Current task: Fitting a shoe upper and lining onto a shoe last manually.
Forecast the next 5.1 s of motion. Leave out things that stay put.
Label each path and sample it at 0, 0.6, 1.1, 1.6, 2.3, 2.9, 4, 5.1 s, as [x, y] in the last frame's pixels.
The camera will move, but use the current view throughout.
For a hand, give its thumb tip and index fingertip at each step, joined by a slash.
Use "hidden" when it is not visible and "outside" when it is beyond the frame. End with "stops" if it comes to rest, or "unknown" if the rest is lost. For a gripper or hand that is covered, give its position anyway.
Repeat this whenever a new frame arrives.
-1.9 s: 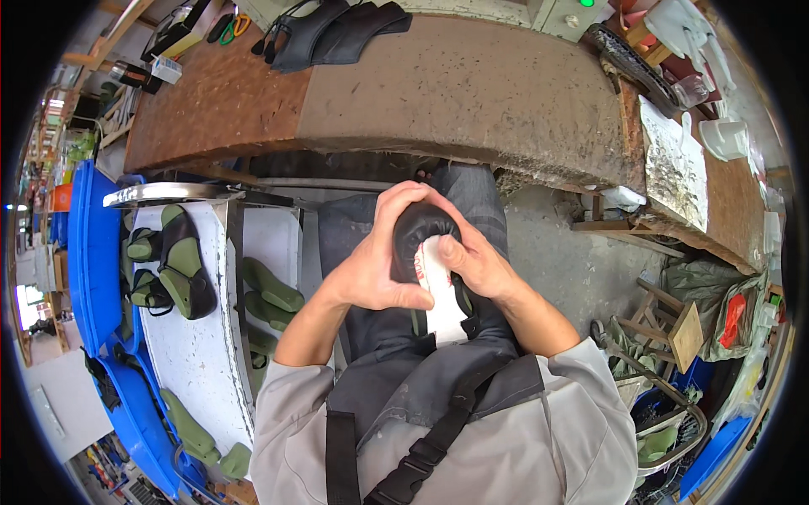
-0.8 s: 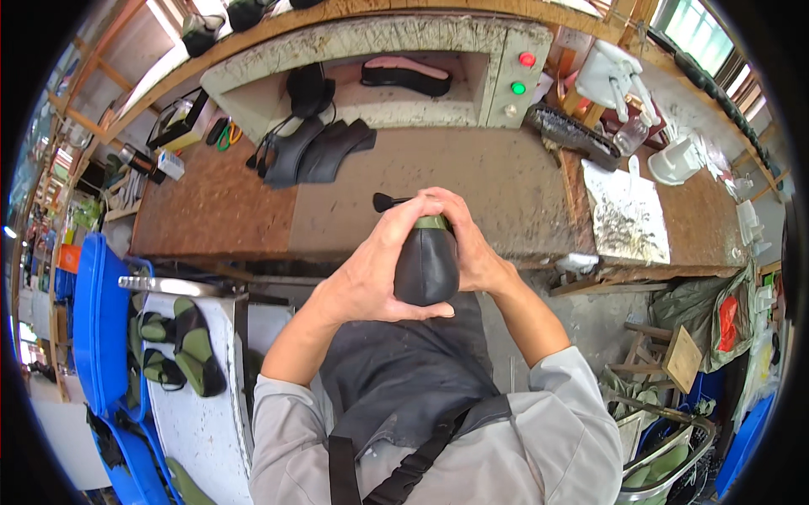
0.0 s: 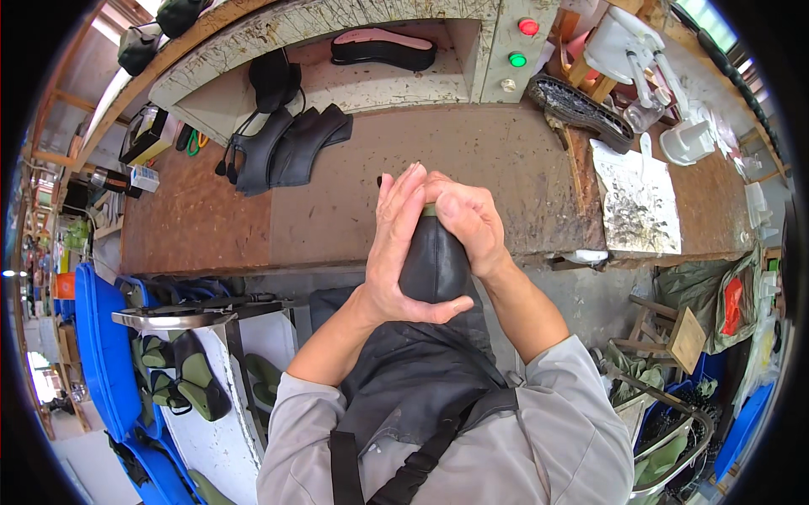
green shoe last with fitted black upper: [435, 256] [426, 311] [402, 358] [411, 361] [421, 353] [182, 436] [170, 425] [170, 425]
green plastic shoe last: [220, 501] [220, 501] [220, 501] [220, 501] [220, 501] [220, 501] [206, 473] [319, 232]
left hand: [464, 305]/[418, 182] [403, 303]/[438, 306] [388, 389]/[384, 379] [387, 403]/[392, 391] [416, 413]/[394, 369] [186, 442]/[172, 432] [208, 485]/[202, 485] [297, 241]/[343, 212]
right hand: [435, 212]/[416, 211] [462, 254]/[457, 233] [378, 288]/[378, 278] [392, 296]/[387, 281] [438, 274]/[433, 259] [302, 335]/[296, 319] [316, 319]/[315, 315] [411, 53]/[408, 40]

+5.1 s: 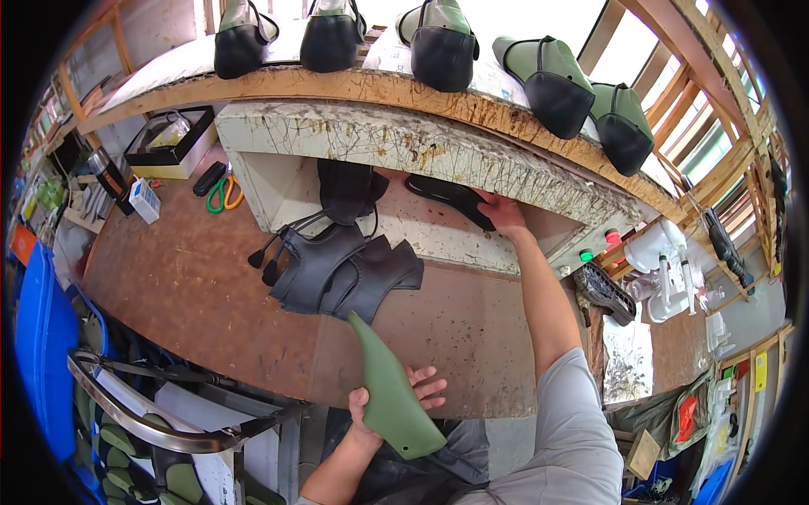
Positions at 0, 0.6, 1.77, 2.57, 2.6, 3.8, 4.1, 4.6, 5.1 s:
green plastic shoe last: [394, 394] [415, 414] [440, 462] stops
white insole with black edging: [450, 201] [419, 366] hidden hidden hidden hidden hidden hidden hidden
black leather shoe upper with strap: hidden hidden [339, 211] [338, 214] [339, 212] [519, 351] [532, 389] [528, 388] [493, 475]
black leather shoe upper with strap: hidden hidden hidden hidden hidden [393, 252] [392, 248] [374, 258] [374, 258]
left hand: [361, 395]/[414, 374] [398, 421]/[427, 397] [355, 223]/[336, 207] [345, 199]/[329, 199] [350, 200]/[332, 198] [399, 256]/[389, 229] [401, 290]/[387, 264] [485, 380]/[471, 362] [464, 473]/[463, 466]
right hand: [475, 205]/[475, 188] [454, 417]/[457, 393] [449, 441]/[455, 431] [391, 297]/[390, 283] [385, 285]/[385, 271] [560, 364]/[546, 356] [576, 395]/[557, 390] [560, 390]/[535, 398] [528, 440]/[524, 429]

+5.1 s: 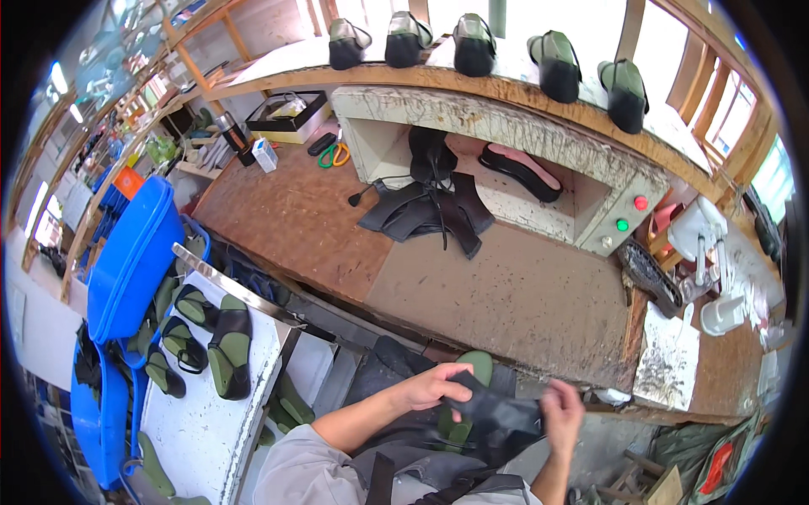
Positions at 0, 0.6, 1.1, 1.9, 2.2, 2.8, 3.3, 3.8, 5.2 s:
green plastic shoe last: [465, 398] [465, 398] [465, 398] [465, 398] [465, 398] [454, 403] [451, 405] [409, 445] [459, 434]
white insole with black edging: hidden hidden hidden hidden hidden hidden hidden [422, 415] [480, 390]
black leather shoe upper with strap: [499, 417] [464, 403] [463, 411] [449, 405] [448, 395] [458, 396] [457, 397] [420, 460] [451, 436]
black leather shoe upper with strap: [432, 189] [438, 179] [443, 175] [448, 194] stops
left hand: [470, 396]/[472, 391] [435, 171]/[421, 167] [429, 148]/[430, 151] [453, 177]/[454, 170] [415, 383]/[434, 369] [440, 373]/[436, 364] [441, 375]/[447, 374] [398, 412]/[426, 396] [431, 408]/[444, 401]
right hand: [545, 397]/[546, 389] [496, 388]/[496, 393] [488, 393]/[488, 393] [485, 396]/[485, 396] [485, 388]/[480, 388] [490, 388]/[483, 392] [484, 380]/[483, 400] [441, 450]/[449, 440] [464, 414]/[483, 379]

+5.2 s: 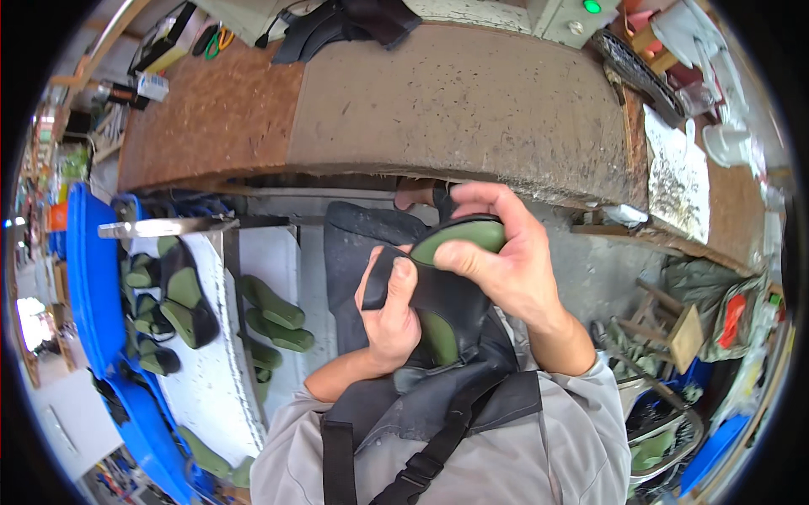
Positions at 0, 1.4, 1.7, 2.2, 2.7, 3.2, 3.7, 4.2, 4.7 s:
green plastic shoe last: [449, 293] [459, 363] [470, 340] [467, 344] [449, 356] [450, 333] [382, 313] [384, 324] [381, 329]
white insole with black edging: [458, 222] [458, 341] [487, 295] [480, 305] [453, 324] [461, 292] [372, 259] [374, 278] [378, 299]
black leather shoe upper with strap: [436, 299] [441, 359] [467, 323] [463, 331] [440, 355] [446, 338] [385, 298] [386, 317] [396, 341]
left hand: [399, 265]/[415, 250] [475, 342]/[469, 324] [443, 308]/[446, 309] [436, 321]/[436, 325] [419, 335]/[459, 241] [426, 286]/[441, 235] [324, 257]/[381, 263] [323, 279]/[380, 270] [371, 282]/[381, 289]
right hand: [443, 264]/[457, 204] [507, 367]/[509, 326] [544, 313]/[528, 278] [538, 329]/[524, 289] [498, 355]/[492, 302] [463, 300]/[465, 267] [427, 282]/[425, 294] [418, 296]/[426, 312] [411, 323]/[412, 228]

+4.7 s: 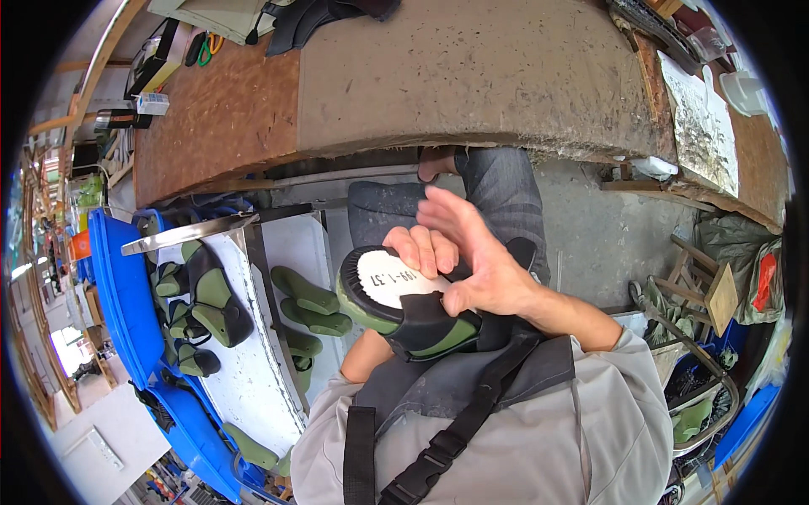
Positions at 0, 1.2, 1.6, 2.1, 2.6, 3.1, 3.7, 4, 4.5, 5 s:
green plastic shoe last: [407, 309] [323, 194] [395, 230] [392, 268] [418, 247] [410, 274] [434, 282] [435, 290] [426, 298] [433, 294]
white insole with black edging: [402, 278] hidden hidden [425, 251] [452, 230] [421, 257] [440, 276] [439, 280] [436, 291] [441, 288]
black leather shoe upper with strap: [425, 321] [391, 211] [450, 293] [392, 153] [315, 175] [358, 247] [413, 230] [417, 240] [424, 249] [433, 246]
left hand: [393, 261]/[405, 266] [229, 162]/[258, 127] [390, 168]/[425, 162] [384, 159]/[390, 138] [309, 164]/[298, 147] [313, 284]/[344, 209] [402, 186]/[443, 196] [408, 202]/[439, 212] [399, 227]/[444, 224] [414, 225]/[454, 224]
right hand: [437, 300]/[431, 199] [480, 227]/[497, 180] [429, 262]/[391, 254] [400, 289]/[386, 203] [424, 277]/[418, 196] [394, 295]/[418, 214] [412, 293]/[459, 208] [412, 298]/[463, 224] [412, 306]/[461, 264] [417, 308]/[469, 261]

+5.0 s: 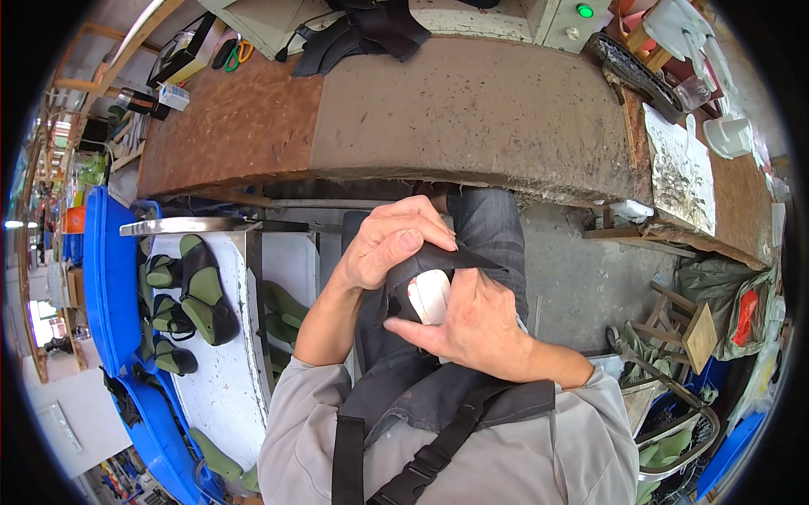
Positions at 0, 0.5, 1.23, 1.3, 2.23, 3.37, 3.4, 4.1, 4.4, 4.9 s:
green plastic shoe last: [423, 306] [428, 316] [439, 313] [438, 314] [443, 313] [415, 297] [415, 296] [414, 296] [423, 294] [441, 293]
white insole with black edging: [431, 300] [438, 355] [445, 323] [445, 324] [447, 323] [422, 299] [423, 299] [428, 297] [435, 294] [454, 293]
black leather shoe upper with strap: [427, 263] [428, 295] [433, 269] [433, 269] [427, 269] [407, 243] [408, 242] [407, 243] [418, 236] [440, 231]
left hand: [415, 239]/[447, 245] [374, 308]/[402, 200] [410, 245]/[446, 244] [411, 242]/[447, 243] [422, 252]/[445, 241] [374, 224]/[409, 227] [374, 225]/[411, 227] [385, 222]/[420, 224] [395, 216]/[426, 219] [420, 211]/[444, 215]
right hand: [406, 321]/[457, 280] [436, 346]/[456, 266] [434, 304]/[463, 267] [435, 301]/[466, 265] [441, 281]/[451, 260] [445, 286]/[451, 271] [446, 286]/[452, 273] [458, 296]/[450, 278] [468, 303]/[453, 277] [470, 271]/[488, 268]

